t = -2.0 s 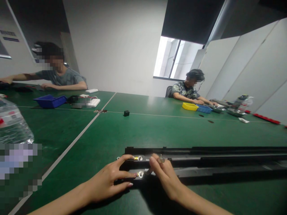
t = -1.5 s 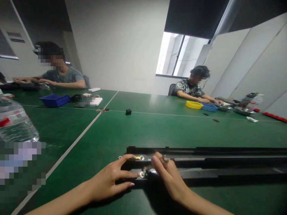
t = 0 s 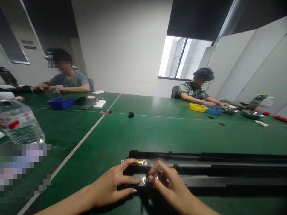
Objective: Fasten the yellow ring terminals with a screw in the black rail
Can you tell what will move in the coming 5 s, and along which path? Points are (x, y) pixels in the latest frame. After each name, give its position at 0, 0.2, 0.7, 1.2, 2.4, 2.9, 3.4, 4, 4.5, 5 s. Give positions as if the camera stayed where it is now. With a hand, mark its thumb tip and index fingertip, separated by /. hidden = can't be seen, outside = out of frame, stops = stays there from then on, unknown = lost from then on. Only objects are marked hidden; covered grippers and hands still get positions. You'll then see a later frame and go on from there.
small metal wrench: (156, 176) (156, 177) (155, 178) (155, 178) (155, 177) (155, 178) (155, 175) (159, 169) (157, 172) (156, 173)
right hand: (150, 175)/(152, 180) (150, 176)/(151, 181) (148, 177)/(151, 182) (147, 178)/(152, 183) (147, 179)/(153, 182) (146, 177)/(152, 181) (146, 175)/(153, 178) (155, 163)/(157, 176) (155, 167)/(153, 179) (154, 169)/(153, 180)

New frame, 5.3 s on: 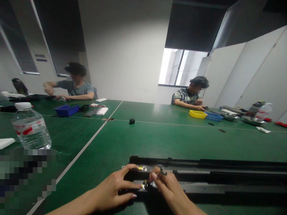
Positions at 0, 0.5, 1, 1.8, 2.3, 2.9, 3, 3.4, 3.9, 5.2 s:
left hand: (132, 194)/(144, 188) (132, 195)/(144, 187) (132, 193)/(143, 187) (130, 192)/(144, 186) (131, 192)/(144, 186) (132, 193)/(143, 186) (132, 193)/(143, 186) (132, 193)/(144, 186) (132, 189)/(145, 184) (132, 188)/(145, 185)

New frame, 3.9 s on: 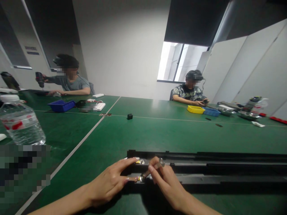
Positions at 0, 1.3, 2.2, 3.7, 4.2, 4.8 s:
right hand: (150, 164)/(150, 173) (154, 164)/(150, 171) (151, 168)/(148, 175) (148, 174)/(148, 181) (149, 172)/(148, 178) (149, 172)/(147, 177)

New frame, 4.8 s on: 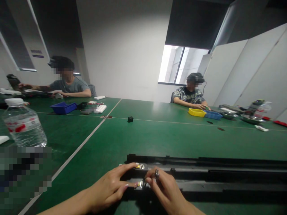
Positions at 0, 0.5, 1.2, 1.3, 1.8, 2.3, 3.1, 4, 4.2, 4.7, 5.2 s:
small metal wrench: (152, 179) (151, 182) (153, 178) (153, 177) (154, 173) (154, 174) (152, 177) (151, 180) (150, 184) (152, 179) (153, 176)
right hand: (149, 178)/(147, 183) (146, 182)/(147, 188) (150, 176)/(149, 185) (153, 175)/(149, 182) (155, 172)/(149, 176) (154, 173)/(149, 179) (151, 175)/(149, 183) (146, 181)/(144, 186) (145, 182)/(143, 187) (149, 175)/(147, 183) (153, 173)/(147, 180)

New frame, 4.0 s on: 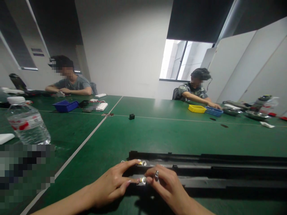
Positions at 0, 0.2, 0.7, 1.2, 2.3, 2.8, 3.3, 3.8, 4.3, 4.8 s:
right hand: (148, 177)/(146, 182) (147, 179)/(146, 184) (151, 173)/(150, 180) (155, 170)/(149, 177) (151, 173)/(152, 182) (152, 172)/(154, 182) (153, 171)/(154, 182) (153, 171)/(155, 183) (154, 171)/(156, 184) (151, 174)/(154, 186)

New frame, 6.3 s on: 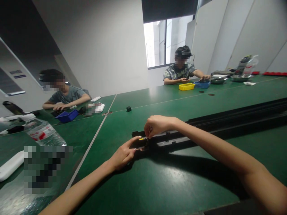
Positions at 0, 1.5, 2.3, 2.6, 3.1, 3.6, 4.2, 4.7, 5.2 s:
right hand: (150, 138)/(147, 137) (149, 140)/(146, 136) (151, 140)/(154, 138) (151, 140)/(155, 140) (154, 144)/(154, 139) (153, 140)/(148, 140) (149, 139)/(146, 137) (149, 141)/(146, 139) (151, 144)/(147, 140)

